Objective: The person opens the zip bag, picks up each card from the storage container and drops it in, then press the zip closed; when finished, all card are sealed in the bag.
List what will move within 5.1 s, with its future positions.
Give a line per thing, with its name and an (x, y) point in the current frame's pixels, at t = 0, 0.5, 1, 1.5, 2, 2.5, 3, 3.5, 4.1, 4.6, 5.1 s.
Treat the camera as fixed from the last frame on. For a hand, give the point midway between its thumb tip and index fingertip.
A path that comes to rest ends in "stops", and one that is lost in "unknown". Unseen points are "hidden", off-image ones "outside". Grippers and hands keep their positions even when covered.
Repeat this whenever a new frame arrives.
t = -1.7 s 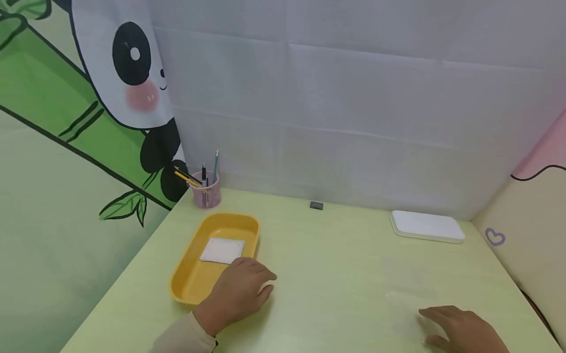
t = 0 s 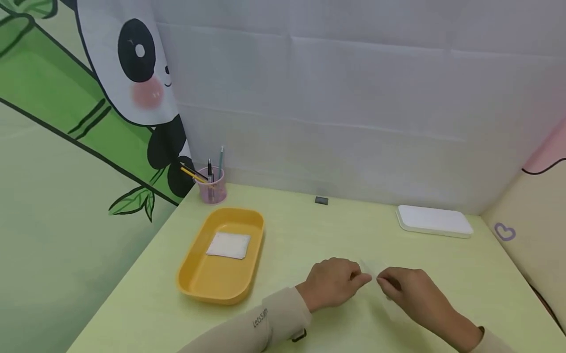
clear plastic zip bag: (375, 277) (355, 265) (354, 262) (352, 263) (349, 260) (348, 259) (348, 268) (348, 269) (352, 270) (354, 268) (360, 263)
left hand: (355, 281) (343, 255) (341, 254) (338, 252) (342, 251) (333, 253) (329, 262) (330, 263) (327, 262) (321, 257) (329, 256)
right hand: (370, 283) (348, 263) (342, 257) (337, 250) (335, 252) (344, 249) (341, 262) (343, 263) (355, 260) (359, 249) (358, 245)

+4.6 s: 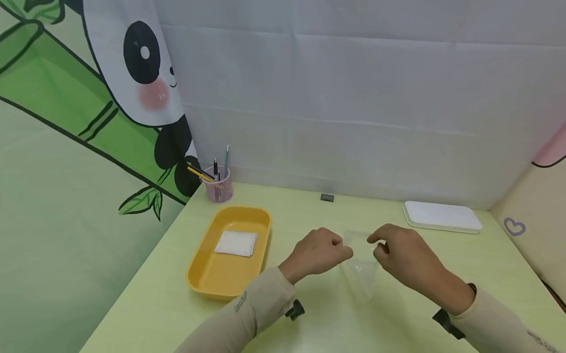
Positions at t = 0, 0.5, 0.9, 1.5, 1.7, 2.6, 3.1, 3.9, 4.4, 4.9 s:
clear plastic zip bag: (361, 265) (367, 260) (374, 255) (375, 259) (376, 261) (383, 278) (379, 277) (384, 274) stops
left hand: (327, 254) (335, 254) (357, 246) (353, 244) (356, 248) (349, 246) (274, 237) (225, 236) (226, 233) unknown
right hand: (365, 246) (365, 242) (375, 236) (375, 234) (371, 242) (365, 249) (367, 252) (369, 251) (367, 254) (369, 260)

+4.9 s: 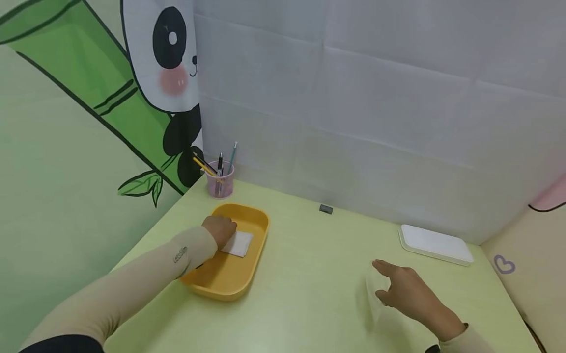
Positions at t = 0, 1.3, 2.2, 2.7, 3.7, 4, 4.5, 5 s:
white card: hidden (235, 233) (321, 260) (342, 271) (355, 281) (358, 282) (363, 280) (360, 277)

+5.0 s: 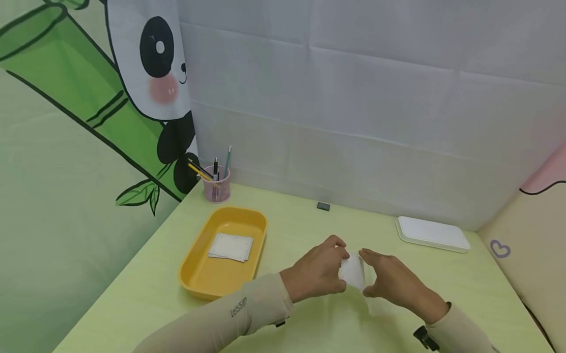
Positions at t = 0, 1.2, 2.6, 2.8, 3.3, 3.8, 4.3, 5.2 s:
white card: (353, 272) (355, 279) (364, 289) (366, 291) (368, 284) (372, 286) stops
left hand: (335, 272) (339, 278) (335, 269) (306, 253) (219, 235) (216, 244) (217, 244) (212, 237)

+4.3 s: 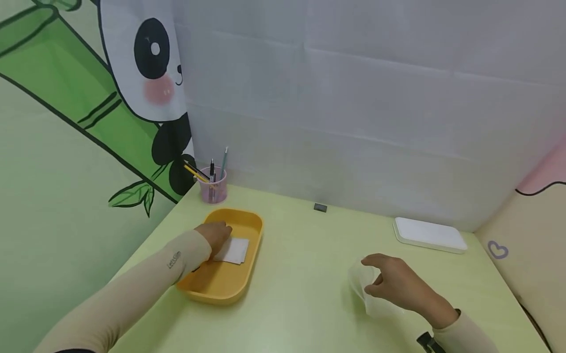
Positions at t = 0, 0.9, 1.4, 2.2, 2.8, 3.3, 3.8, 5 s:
white card: (232, 250) (225, 242) (226, 247) (223, 238) (246, 227) (285, 241) (310, 258) (345, 274)
left hand: (211, 247) (206, 240) (207, 245) (208, 234) (228, 222) (268, 236) (295, 252) (324, 270)

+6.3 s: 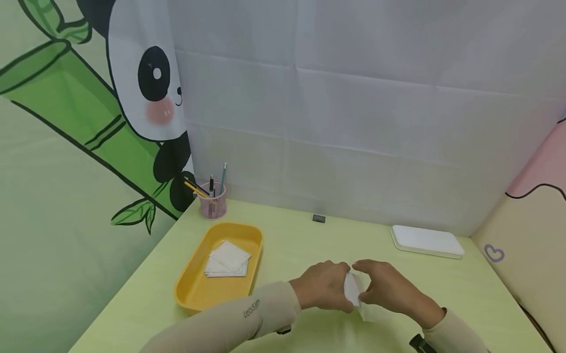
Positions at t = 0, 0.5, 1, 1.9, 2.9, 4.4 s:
white card: (353, 289) (354, 288) (360, 291) (367, 299) stops
left hand: (339, 289) (341, 291) (344, 294) (315, 270) (222, 265) (213, 261)

